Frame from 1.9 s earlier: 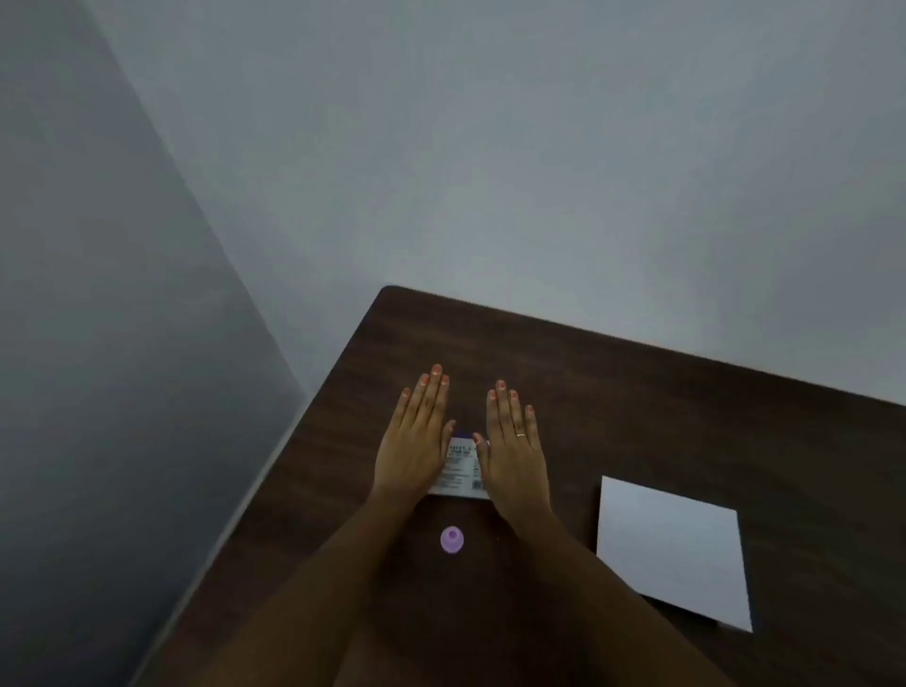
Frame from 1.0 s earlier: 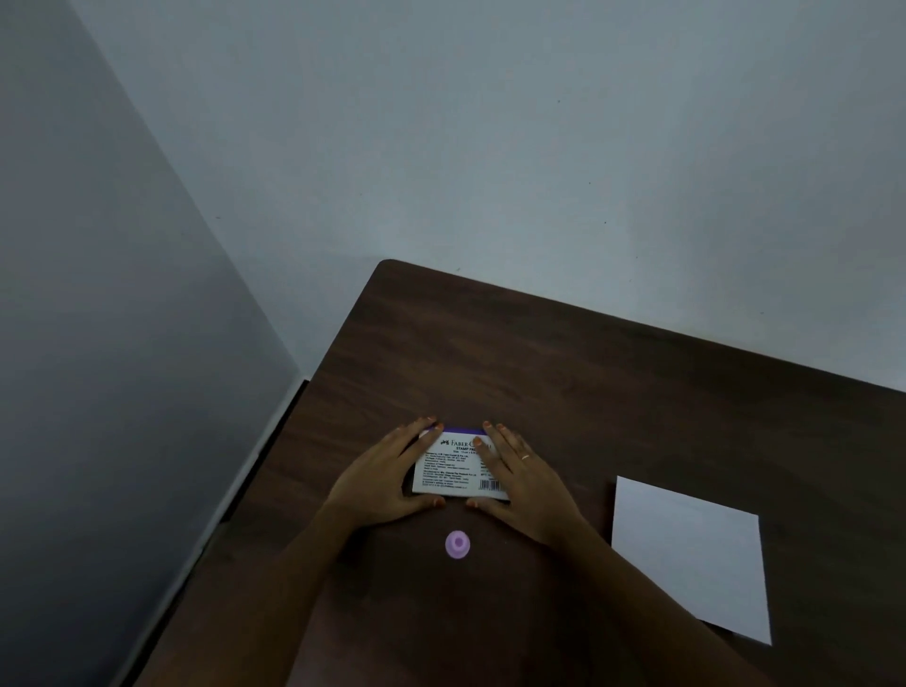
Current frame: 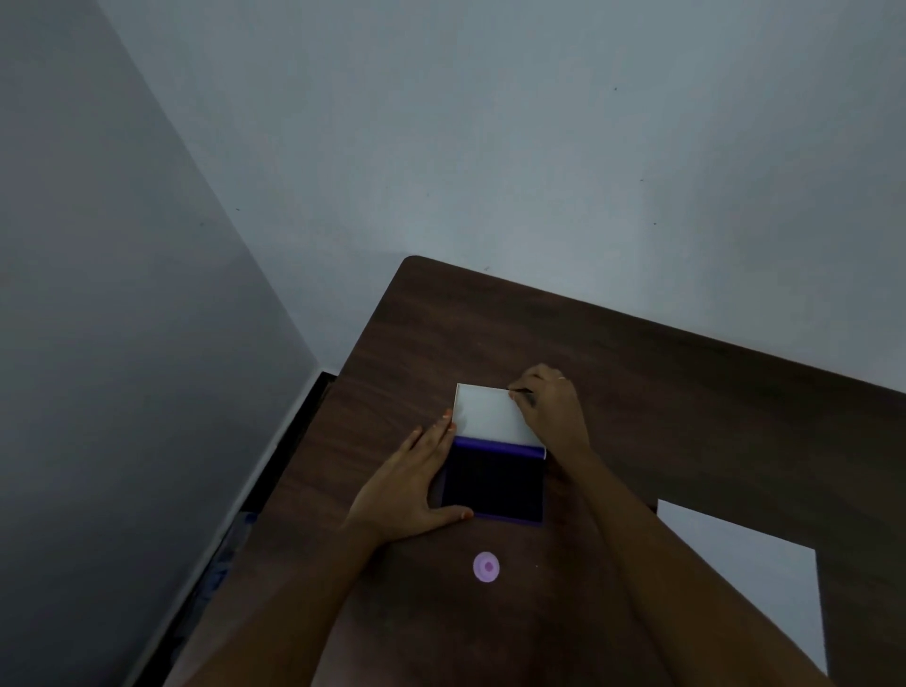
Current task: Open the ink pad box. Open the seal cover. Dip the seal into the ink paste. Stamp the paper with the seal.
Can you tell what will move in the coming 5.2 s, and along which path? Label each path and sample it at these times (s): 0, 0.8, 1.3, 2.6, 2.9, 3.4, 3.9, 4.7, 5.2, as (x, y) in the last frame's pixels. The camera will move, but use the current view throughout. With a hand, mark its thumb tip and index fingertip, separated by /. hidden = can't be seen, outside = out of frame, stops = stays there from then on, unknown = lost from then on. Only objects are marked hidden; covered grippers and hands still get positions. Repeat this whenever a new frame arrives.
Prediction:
small pink seal stamp: (487, 567) (487, 565) (509, 556) (520, 471) (490, 460) (491, 464) (531, 457) (616, 495) (867, 569)
round yellow smiley seal cover: hidden hidden (492, 548) (488, 576) stops
left hand: (476, 509)/(456, 414) (432, 527)/(439, 504) (492, 588)/(491, 553) (484, 523)/(448, 440) (486, 515)/(448, 433) (488, 515)/(451, 434) (490, 519)/(450, 435) (499, 478)/(493, 434) (799, 644)/(786, 548)
right hand: (518, 397)/(514, 391) (465, 573)/(475, 539) (511, 564)/(505, 548) (513, 471)/(519, 461) (487, 457)/(489, 452) (484, 467)/(488, 461) (531, 456)/(530, 447) (624, 496)/(613, 487) (900, 578)/(862, 557)

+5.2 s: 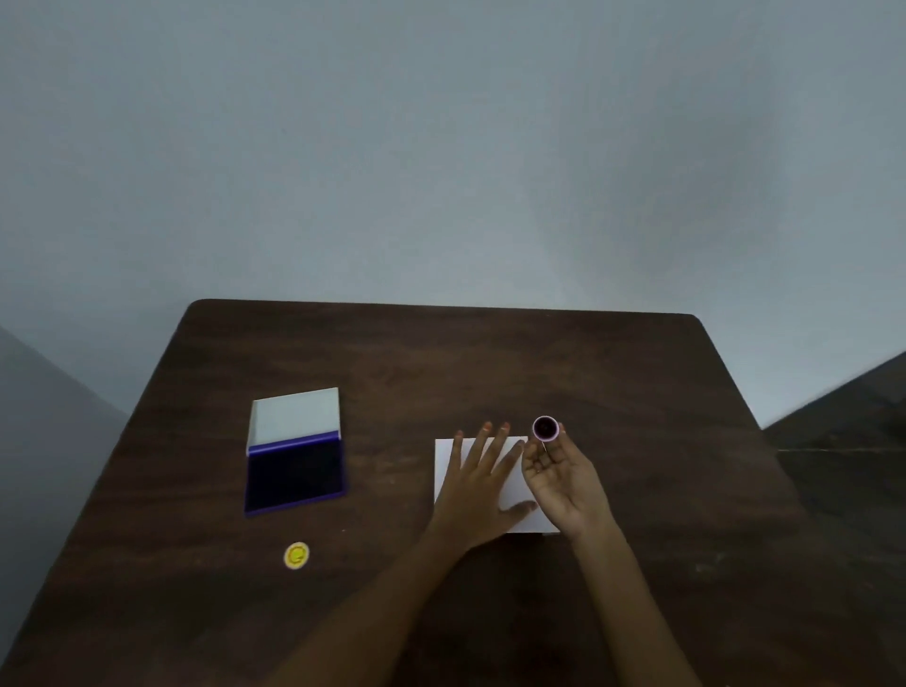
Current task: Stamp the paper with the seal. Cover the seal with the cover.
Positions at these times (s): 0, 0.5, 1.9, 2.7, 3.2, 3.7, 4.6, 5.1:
small pink seal stamp: (545, 429) (590, 438) (541, 447) (542, 447) (574, 439) (613, 430) (608, 438) (443, 470)
left hand: (533, 503)/(520, 440) (558, 508)/(533, 439) (558, 508)/(520, 460) (565, 496)/(525, 449) (558, 508)/(522, 436) (561, 504)/(525, 430) (545, 467)/(503, 404) (352, 506)/(336, 469)
right hand: (550, 425)/(536, 422) (596, 437)/(591, 433) (534, 452)/(540, 445) (533, 452)/(541, 445) unknown

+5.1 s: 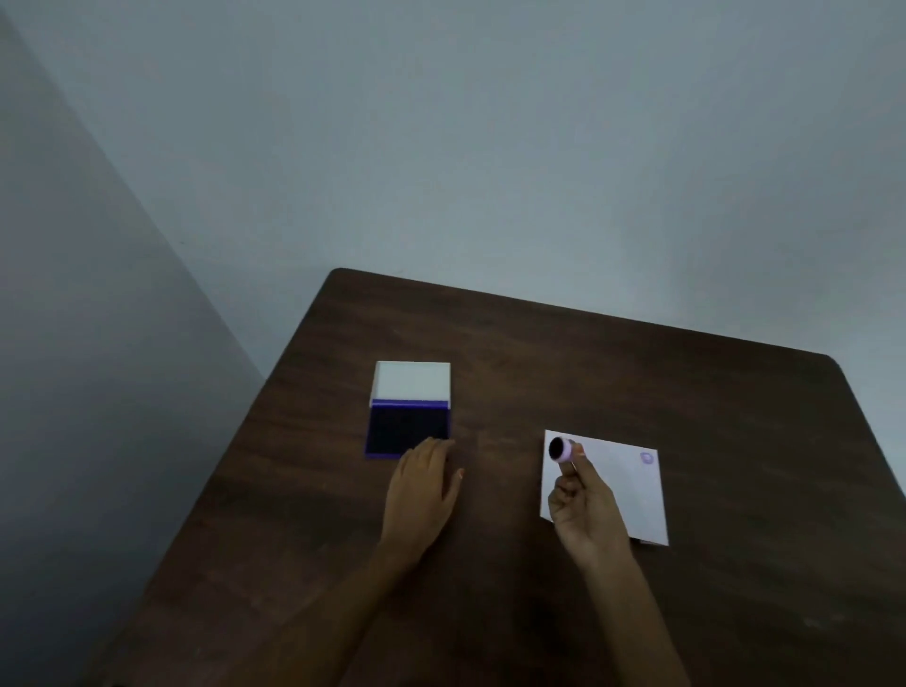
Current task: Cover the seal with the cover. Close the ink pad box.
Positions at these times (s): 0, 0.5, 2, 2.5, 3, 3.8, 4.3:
small pink seal stamp: (562, 450) (444, 472) (419, 465) (406, 484) stops
round yellow smiley seal cover: (407, 500) (409, 500) (406, 470) hidden hidden hidden hidden
left hand: (464, 467)/(453, 432) (412, 503)/(413, 468) (404, 463)/(403, 452) (348, 441)/(356, 432) (353, 389)/(351, 377) (364, 351)/(363, 349) (360, 383)/(364, 369)
right hand: (562, 444)/(560, 446) (446, 474)/(442, 468) (411, 463)/(423, 455) (400, 483)/(404, 472) (451, 386)/(459, 378) (447, 345)/(461, 338) (452, 391)/(452, 365)

